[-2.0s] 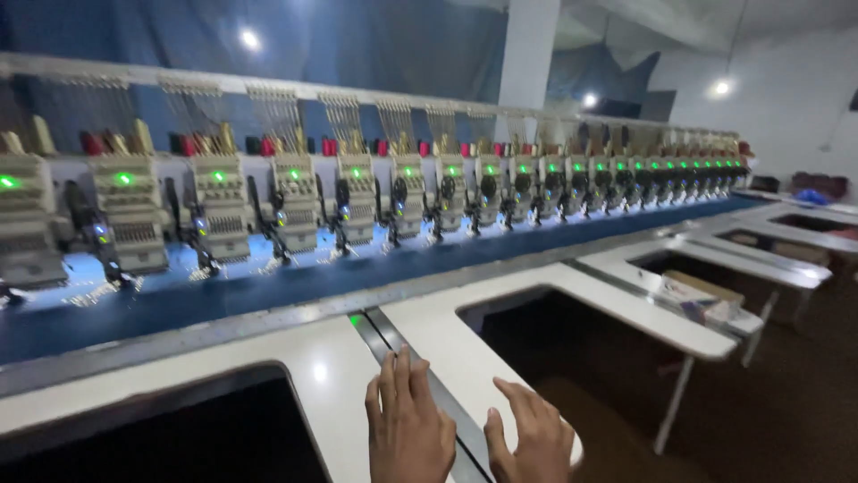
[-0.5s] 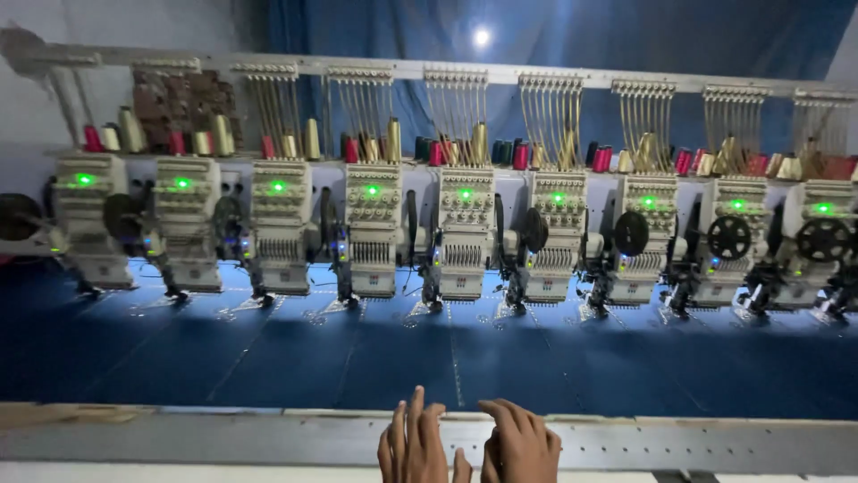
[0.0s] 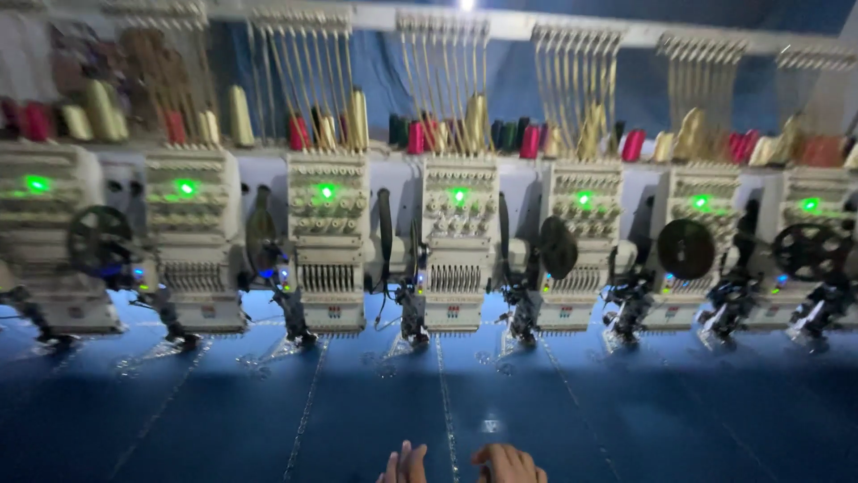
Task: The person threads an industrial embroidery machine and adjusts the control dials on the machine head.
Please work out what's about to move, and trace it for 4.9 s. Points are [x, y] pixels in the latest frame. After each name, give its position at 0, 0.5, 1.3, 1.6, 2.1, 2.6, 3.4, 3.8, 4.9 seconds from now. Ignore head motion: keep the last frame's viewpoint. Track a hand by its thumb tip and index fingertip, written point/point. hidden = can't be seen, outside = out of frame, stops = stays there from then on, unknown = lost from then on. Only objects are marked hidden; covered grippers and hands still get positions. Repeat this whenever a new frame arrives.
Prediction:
thin pale embroidery thread: hidden hidden [461, 342] [456, 348] [467, 360] [458, 341] [449, 344] stops
left hand: [424, 452]/[421, 448] [440, 403]/[438, 400] [464, 350]/[468, 359] [447, 358]/[455, 361] [451, 373]/[464, 368] [454, 359]/[464, 366] [440, 360]/[443, 371] [436, 357]/[445, 368] [448, 369]/[448, 375]
right hand: [485, 471]/[470, 466] [471, 404]/[465, 403] [478, 386]/[468, 378] [474, 355]/[471, 359] [466, 347]/[466, 347] [463, 331]/[462, 335] [455, 340]/[453, 345] [463, 363]/[456, 361] [460, 336]/[456, 337]

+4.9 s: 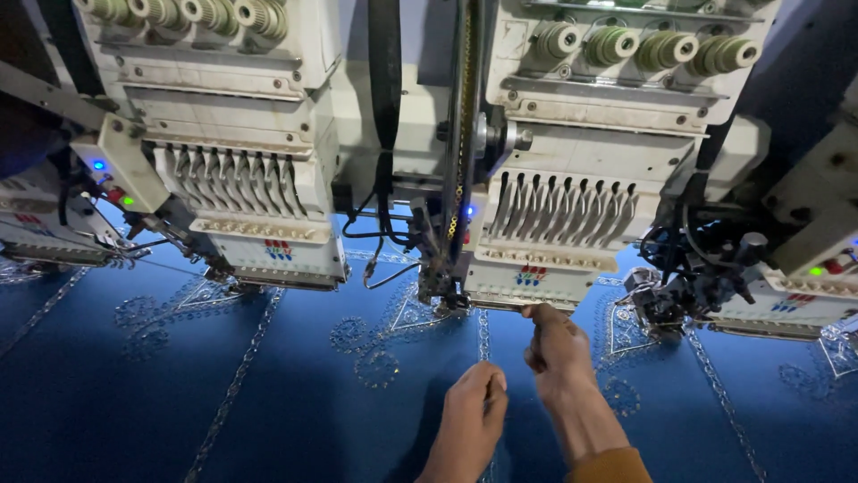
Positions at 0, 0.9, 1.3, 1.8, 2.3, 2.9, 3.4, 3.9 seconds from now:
left hand: [500, 382]/[498, 397] [442, 359]/[458, 354] [469, 361]/[487, 365] [473, 383]/[480, 386] [383, 386]/[379, 390] [345, 397]/[347, 396] [383, 401]/[379, 404] [399, 391]/[395, 394]
right hand: [534, 312]/[524, 316] [516, 362]/[497, 354] [522, 364]/[499, 359] [539, 362]/[518, 356] [411, 419]/[443, 368] [372, 410]/[415, 358] [404, 407]/[423, 368] [410, 309]/[420, 273]

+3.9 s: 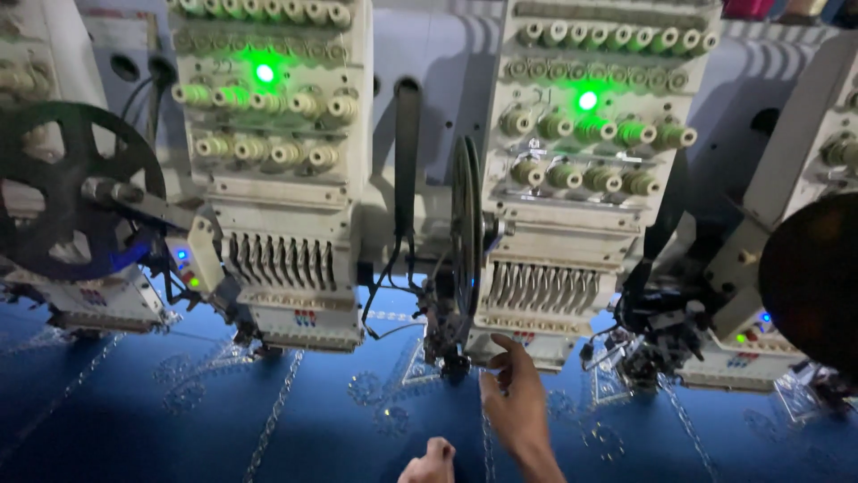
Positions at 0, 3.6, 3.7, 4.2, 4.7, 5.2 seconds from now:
cream thread tension knob: [520, 122] [520, 122] [520, 122] [504, 134] stops
right hand: [488, 370]/[491, 339] [515, 77]/[522, 47] [517, 112]/[518, 86] [524, 137]/[515, 109] [526, 145]/[520, 116] [528, 147]/[520, 122]

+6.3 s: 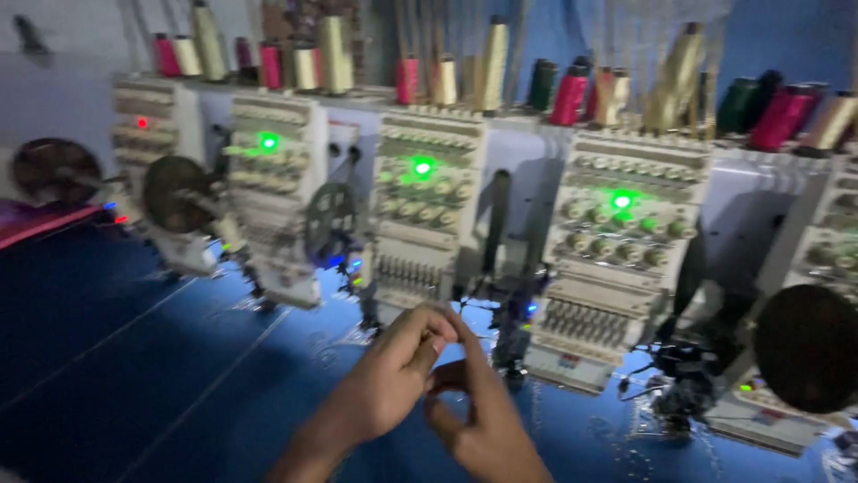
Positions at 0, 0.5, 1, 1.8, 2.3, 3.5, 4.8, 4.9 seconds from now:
fine needle thread strand: hidden hidden hidden hidden [81, 233] [92, 237] [109, 241] [110, 241]
left hand: [434, 335]/[445, 337] [271, 408]/[268, 404] [190, 386]/[213, 338] [78, 207]/[91, 208] [77, 241]/[87, 240] [84, 240]/[94, 239] [121, 248]/[118, 248] [122, 251]/[120, 248]
right hand: [428, 401]/[443, 318] [284, 431]/[286, 446] [266, 359]/[266, 362] [116, 242]/[112, 241] [106, 278]/[114, 240] [97, 232]/[107, 234] stops

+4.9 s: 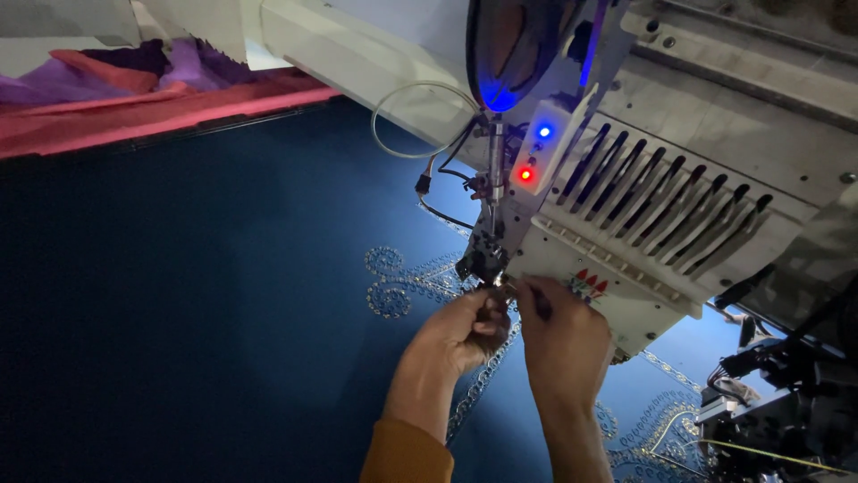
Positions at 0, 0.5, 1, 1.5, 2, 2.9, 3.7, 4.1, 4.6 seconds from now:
fine needle thread strand: [505, 283] [484, 318] [501, 316] [510, 309] stops
left hand: [501, 298]/[503, 295] [478, 323]/[469, 309] [494, 309]/[493, 301] [479, 318]/[499, 292] [481, 317]/[501, 297] [483, 321]/[501, 294] [490, 321]/[507, 302] stops
right hand: [521, 287]/[523, 284] [490, 346]/[479, 322] [505, 323]/[504, 326] [515, 316]/[510, 324] stops

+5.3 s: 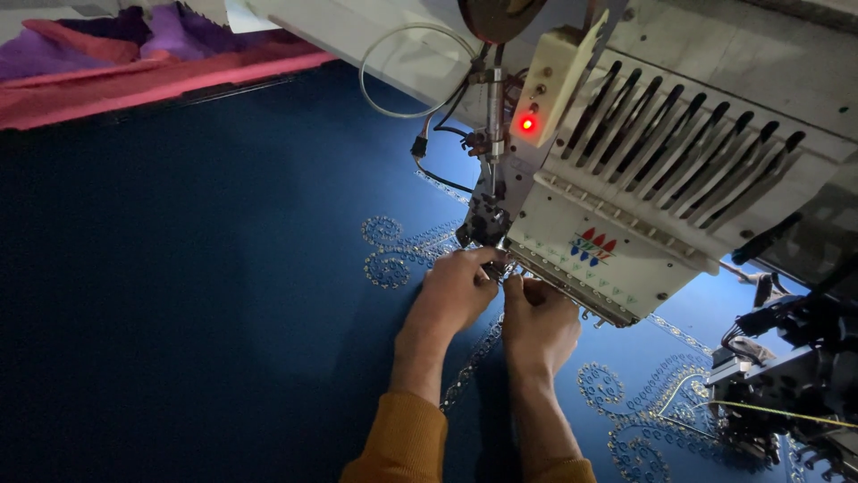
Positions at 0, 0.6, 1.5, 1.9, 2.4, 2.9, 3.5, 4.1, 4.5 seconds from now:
fine needle thread strand: [511, 271] [510, 271] [513, 269] [512, 291] [496, 285] [497, 287] [473, 293] [472, 295] [480, 290]
left hand: [491, 283]/[506, 261] [492, 283]/[505, 252] [490, 288]/[504, 257] [508, 273]/[515, 288] [481, 317]/[483, 307] [491, 284]/[500, 282] [464, 286]/[470, 292] [465, 290]/[466, 288] [477, 261]/[462, 306]
right hand: [513, 281]/[517, 285] [509, 282]/[513, 287] [509, 278]/[512, 285] [469, 325]/[478, 340] [501, 291]/[503, 307] [487, 331]/[502, 307] [463, 303]/[456, 304] [476, 295]/[472, 299] [486, 294]/[478, 295]

